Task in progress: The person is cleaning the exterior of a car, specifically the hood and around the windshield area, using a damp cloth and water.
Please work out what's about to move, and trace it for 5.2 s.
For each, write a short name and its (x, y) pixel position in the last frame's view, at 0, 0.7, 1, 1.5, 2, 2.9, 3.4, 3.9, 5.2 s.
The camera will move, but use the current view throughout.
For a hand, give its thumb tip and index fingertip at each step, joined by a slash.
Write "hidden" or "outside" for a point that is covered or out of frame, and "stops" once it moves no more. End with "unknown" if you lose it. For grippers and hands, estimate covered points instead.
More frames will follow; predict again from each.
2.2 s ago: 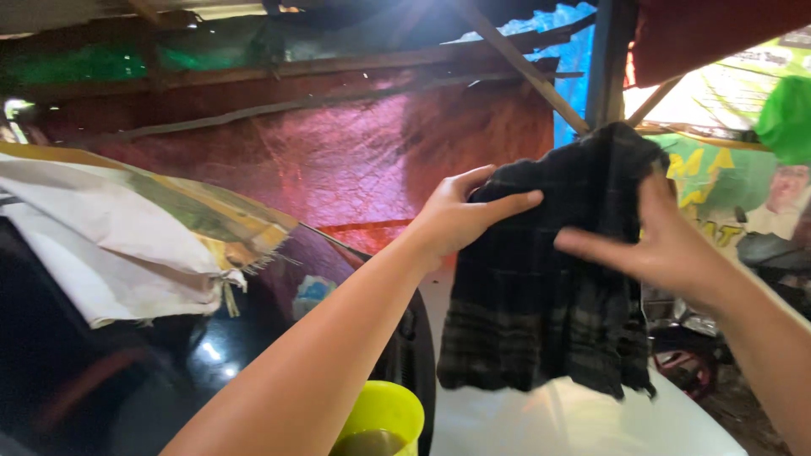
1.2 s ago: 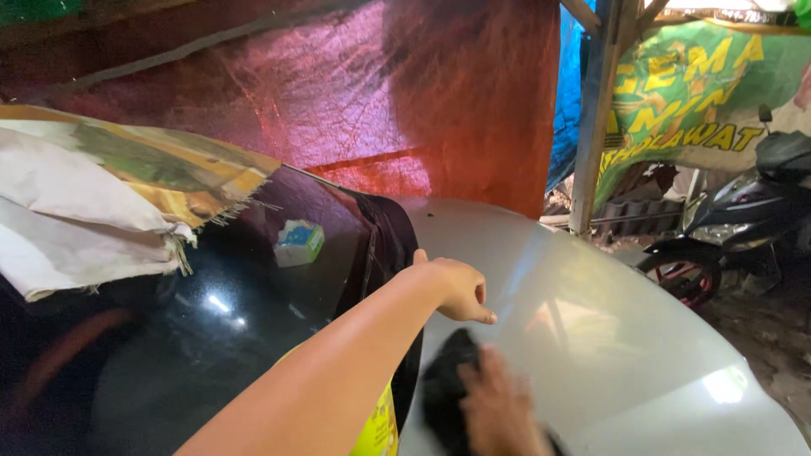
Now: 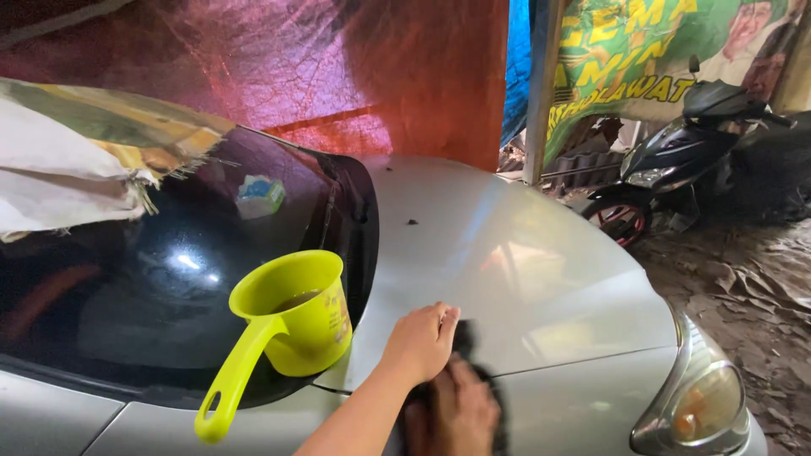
dark plaid cloth: (454, 399) (526, 352) (467, 331) (580, 314) (565, 318) (433, 402) (301, 444) (82, 425) outside
left hand: (454, 312)/(446, 321) (450, 305)/(432, 307) (425, 314)/(416, 292) (416, 330)/(411, 299) (426, 328)/(419, 294) outside/(414, 376) outside/(292, 404) (17, 455)/(95, 366) outside
right hand: (414, 406)/(434, 353) (518, 379)/(526, 346) (460, 354)/(455, 310) (554, 308)/(569, 283) (553, 324)/(544, 288) (423, 451)/(406, 434) outside outside outside

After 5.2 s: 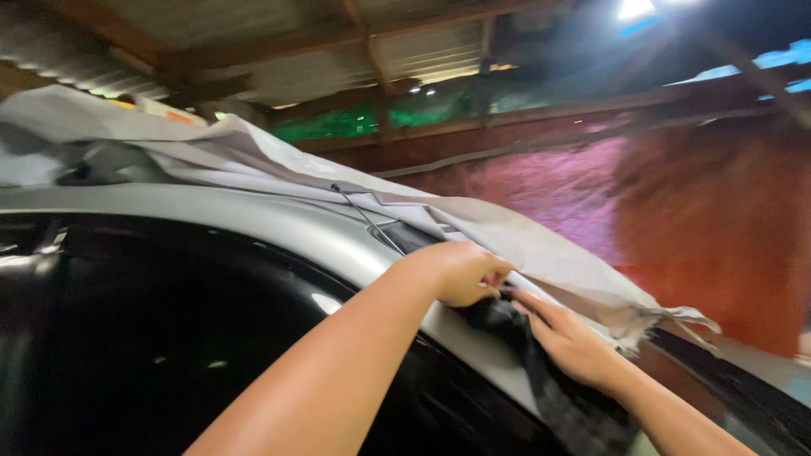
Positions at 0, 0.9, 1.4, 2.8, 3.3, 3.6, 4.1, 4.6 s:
dark plaid cloth: (545, 367) (327, 259) (303, 256) (243, 240) (186, 225) (173, 216) (337, 233) (195, 231)
left hand: (494, 297)/(492, 287) (272, 217)/(280, 202) (255, 208)/(254, 199) (134, 183)/(129, 177) (90, 179)/(103, 183) (94, 183)/(101, 184) (108, 188)/(108, 184) (108, 187)/(105, 180)
right hand: (522, 314)/(508, 293) (282, 235)/(286, 195) (243, 226)/(244, 191) (212, 218)/(198, 179) (150, 188)/(157, 168) (140, 194)/(136, 171) (329, 209)/(330, 179) (171, 204)/(174, 171)

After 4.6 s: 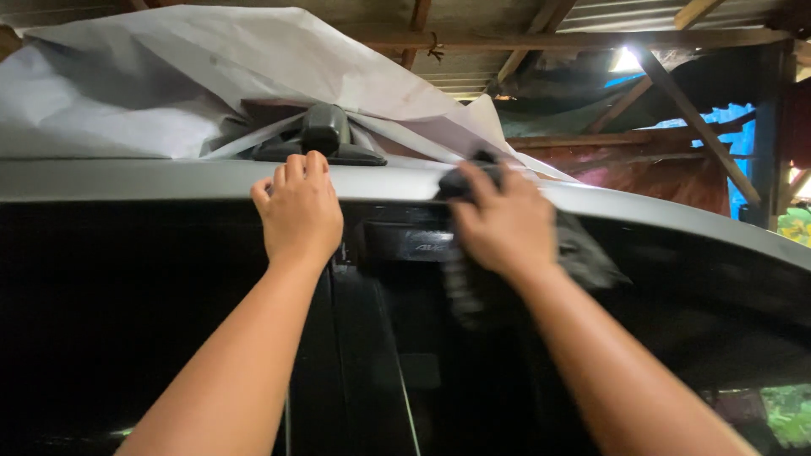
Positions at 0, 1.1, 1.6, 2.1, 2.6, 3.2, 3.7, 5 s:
dark plaid cloth: (513, 241) (524, 233) (614, 245) (782, 263) (703, 244) (652, 242) (523, 230) (446, 231)
left hand: (328, 179)/(322, 168) (327, 179)/(321, 166) (311, 184)/(302, 167) (350, 174)/(329, 161) (439, 177)/(422, 172) (463, 173)/(443, 166) (402, 178)/(390, 159) (346, 197)/(334, 160)
right hand: (456, 205)/(467, 161) (470, 195)/(467, 154) (569, 237)/(538, 196) (714, 263)/(694, 204) (655, 240)/(628, 190) (599, 204)/(592, 171) (454, 217)/(450, 165) (382, 211)/(377, 160)

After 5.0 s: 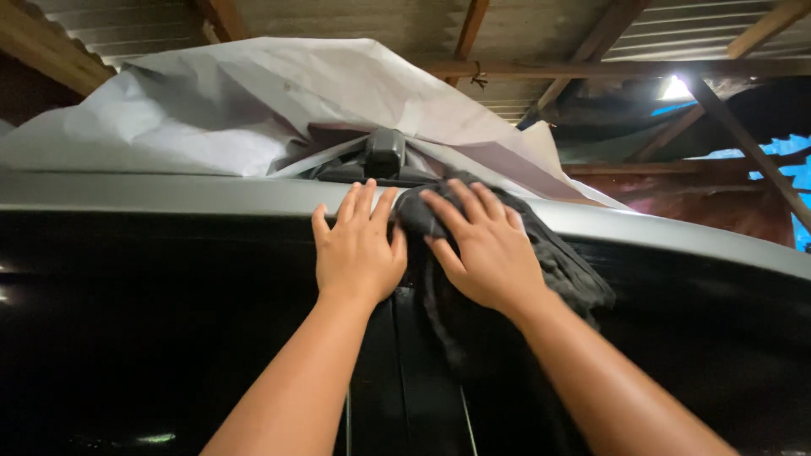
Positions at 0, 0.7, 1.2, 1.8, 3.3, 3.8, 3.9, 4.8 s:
dark plaid cloth: (501, 263) (732, 290) (581, 270) outside (585, 273) (457, 260) (426, 260) (274, 233)
left hand: (398, 225)/(388, 188) (411, 232)/(391, 191) (395, 221)/(374, 194) (390, 211)/(356, 191) (420, 201)/(395, 177) (205, 187)/(198, 176) (192, 185)/(187, 174) (132, 187)/(130, 177)
right hand: (435, 241)/(433, 189) (689, 254)/(697, 210) (526, 243)/(529, 196) outside (514, 261)/(503, 209) (387, 240)/(390, 190) (355, 245)/(359, 193) (194, 210)/(220, 170)

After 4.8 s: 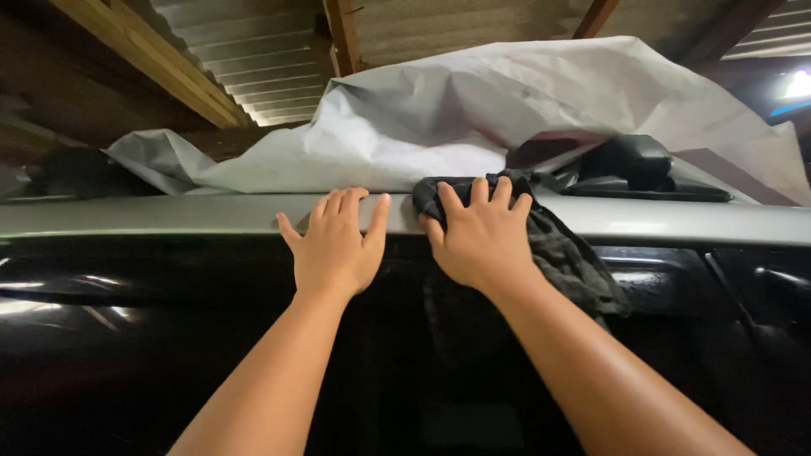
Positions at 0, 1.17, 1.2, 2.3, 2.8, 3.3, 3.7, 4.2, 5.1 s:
dark plaid cloth: (513, 247) (676, 243) (676, 245) outside outside outside outside outside outside
left hand: (382, 202)/(360, 192) (422, 208)/(365, 194) (433, 207)/(369, 194) (673, 210)/(614, 179) (668, 208)/(610, 179) (653, 212)/(602, 179) (649, 212)/(597, 181) (654, 212)/(603, 180) (716, 217)/(653, 185)
right hand: (429, 224)/(448, 183) (628, 259)/(585, 218) (627, 258)/(584, 218) outside outside outside outside outside outside

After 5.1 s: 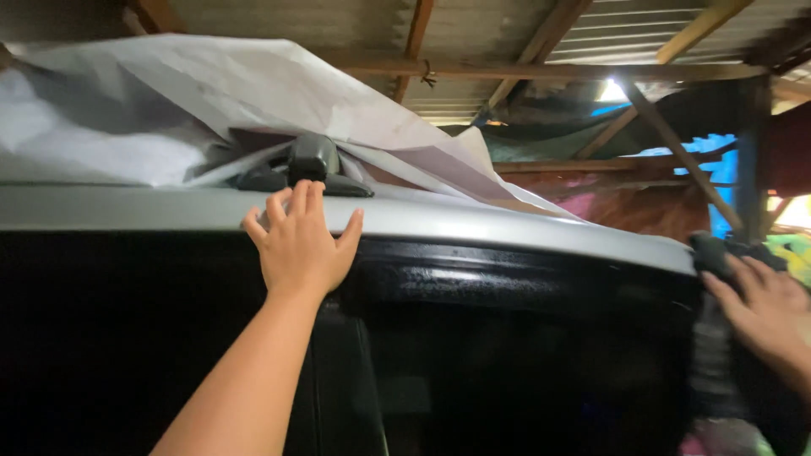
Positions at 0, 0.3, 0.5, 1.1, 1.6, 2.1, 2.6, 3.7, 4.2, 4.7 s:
dark plaid cloth: (748, 323) (593, 299) (495, 296) (721, 311) outside outside outside outside outside outside
left hand: (354, 215)/(314, 186) (350, 215)/(315, 186) (340, 217)/(312, 190) (385, 224)/(359, 205) (628, 253)/(611, 246) outside/(765, 259) outside outside outside outside
right hand: (709, 294)/(701, 261) (541, 275)/(538, 254) (444, 287)/(432, 243) (673, 293)/(659, 240) (795, 309)/(765, 288) outside outside outside outside outside

